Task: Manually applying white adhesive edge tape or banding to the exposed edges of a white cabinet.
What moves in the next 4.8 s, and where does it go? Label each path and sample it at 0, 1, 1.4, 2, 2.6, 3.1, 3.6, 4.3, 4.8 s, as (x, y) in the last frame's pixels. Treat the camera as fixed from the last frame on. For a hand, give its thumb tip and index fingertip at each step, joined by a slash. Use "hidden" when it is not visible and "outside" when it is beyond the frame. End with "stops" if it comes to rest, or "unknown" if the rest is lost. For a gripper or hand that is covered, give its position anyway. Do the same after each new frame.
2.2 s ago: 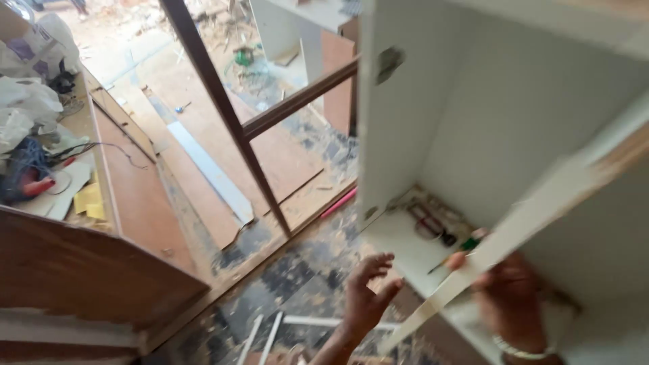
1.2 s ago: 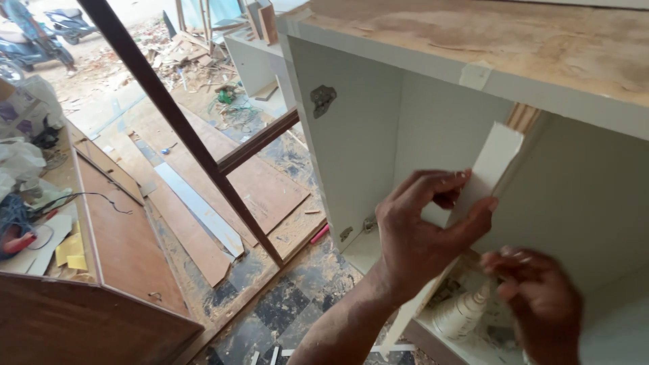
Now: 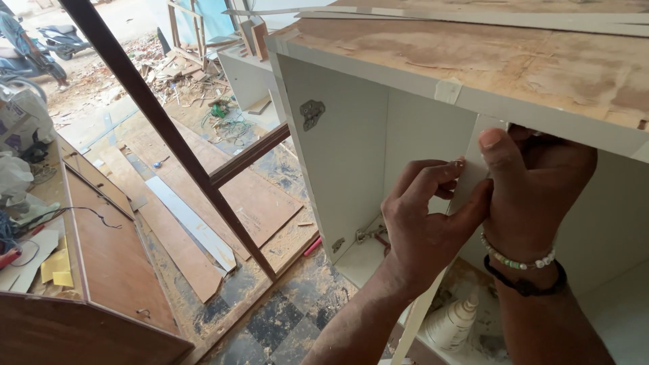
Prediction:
white edge banding strip: (464, 193) (474, 199) (504, 210) (427, 209) (459, 223) (454, 250) (458, 259) (459, 269) (454, 273)
left hand: (488, 187)/(459, 168) (496, 193)/(473, 169) (487, 234)/(472, 215) (429, 245)/(412, 228) (448, 258)/(434, 243) (425, 284)/(422, 272) (435, 286)/(428, 279) (425, 302)/(421, 297) (423, 301)/(420, 297)
right hand: (491, 133)/(514, 126) (526, 130)/(525, 140) unknown

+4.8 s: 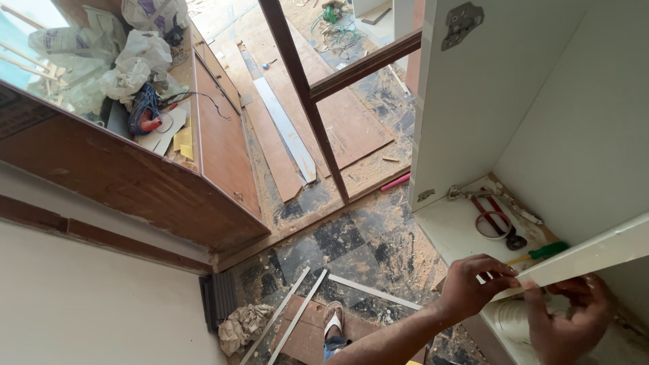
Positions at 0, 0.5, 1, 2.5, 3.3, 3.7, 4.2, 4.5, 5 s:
white edge banding strip: (568, 265) (561, 264) (557, 265) (583, 267) (557, 269) (549, 265) (553, 264) (554, 259) (558, 262)
left hand: (514, 282)/(511, 276) (500, 304)/(490, 285) (499, 303)/(492, 286) (484, 300)/(473, 295) (480, 304)/(472, 299) (475, 305)/(467, 290) (478, 287)/(461, 287) (481, 284)/(464, 282) (492, 286)/(478, 267)
right hand: (527, 283)/(582, 274) (527, 280)/(577, 275) (526, 278)/(577, 273) (535, 279)/(598, 269) (530, 278)/(587, 271) (526, 279)/(582, 271) (503, 278)/(566, 257) (513, 279)/(578, 260) (544, 272)/(569, 274)

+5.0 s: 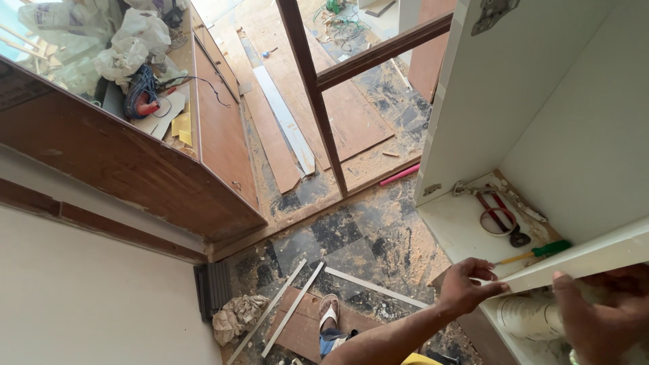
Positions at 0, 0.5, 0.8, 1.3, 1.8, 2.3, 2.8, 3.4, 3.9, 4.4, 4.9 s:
white edge banding strip: (578, 264) (604, 245) (639, 241) (635, 240) (636, 253) (622, 237) outside (623, 272) (591, 266) (579, 274) (568, 287)
left hand: (507, 287)/(491, 267) (535, 275)/(530, 254) (534, 279)/(527, 263) (536, 280)/(529, 264) (539, 280)/(527, 249) (493, 295)/(506, 261) (547, 288)/(566, 206) outside outside outside outside
right hand: (564, 274)/(591, 277) (583, 255)/outside (599, 255)/outside (614, 244)/outside (624, 255)/outside (616, 257)/outside outside outside (601, 242)/(641, 229) (590, 244)/(624, 237) (585, 239)/outside

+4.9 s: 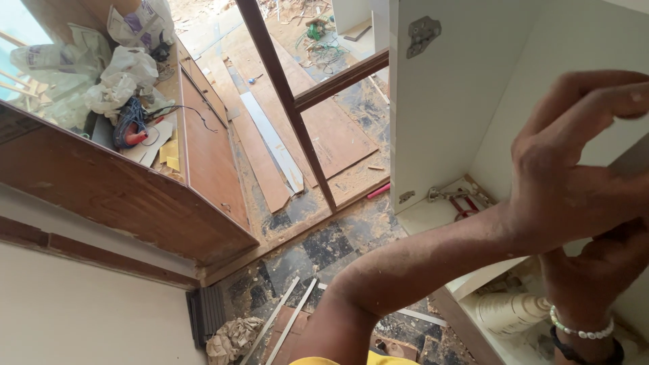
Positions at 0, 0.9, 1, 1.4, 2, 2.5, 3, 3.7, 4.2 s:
white edge banding strip: (512, 264) (610, 140) (604, 125) (546, 188) stops
left hand: outside outside/(639, 98) outside/(610, 81) (492, 170)/(506, 152) (497, 299)/(488, 265) outside outside outside outside
right hand: (528, 223)/(588, 196) (474, 251)/(546, 235) (470, 256)/(536, 237) (469, 301)/(495, 278) outside/(502, 322) outside outside outside outside

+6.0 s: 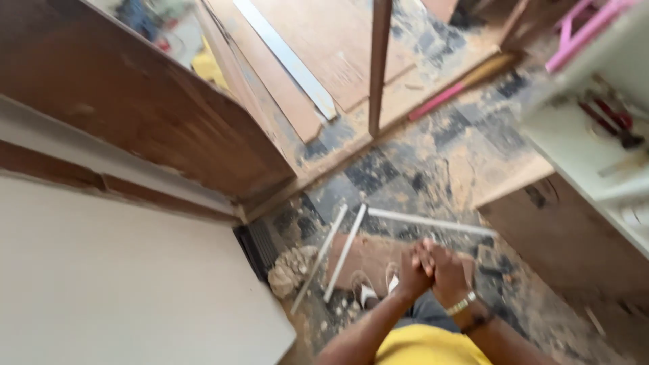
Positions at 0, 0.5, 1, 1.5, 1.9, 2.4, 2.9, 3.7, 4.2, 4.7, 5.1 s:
masking tape roll with red core: (606, 126) hidden hidden hidden outside (268, 5) outside outside outside outside outside
left hand: (434, 259)/(433, 251) (346, 209)/(352, 218) (373, 121)/(377, 134) (372, 64)/(379, 81) (288, 1)/outside (280, 3)/outside outside outside outside outside outside
right hand: (433, 244)/(429, 260) (584, 153)/(576, 153) unknown

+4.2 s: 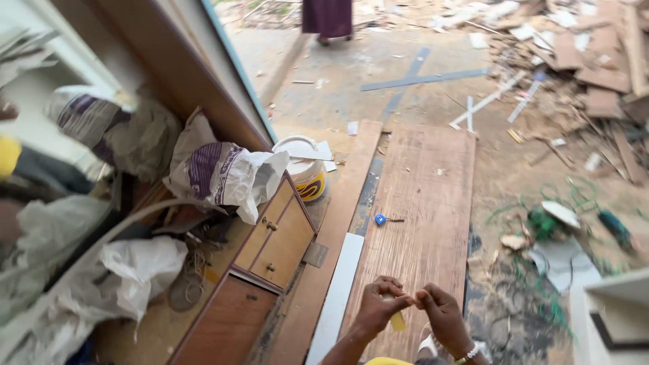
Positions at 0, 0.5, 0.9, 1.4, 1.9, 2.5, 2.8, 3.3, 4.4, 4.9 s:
masking tape roll with red core: (396, 314) (386, 294) (350, 307) (303, 347) outside outside outside outside hidden hidden
left hand: (411, 301)/(405, 299) (366, 270)/(375, 281) (321, 290)/(340, 288) outside outside outside outside outside unknown
right hand: (423, 293)/(424, 305) (401, 278)/(394, 286) (354, 316)/(345, 306) (323, 360)/(316, 361) outside outside outside outside unknown

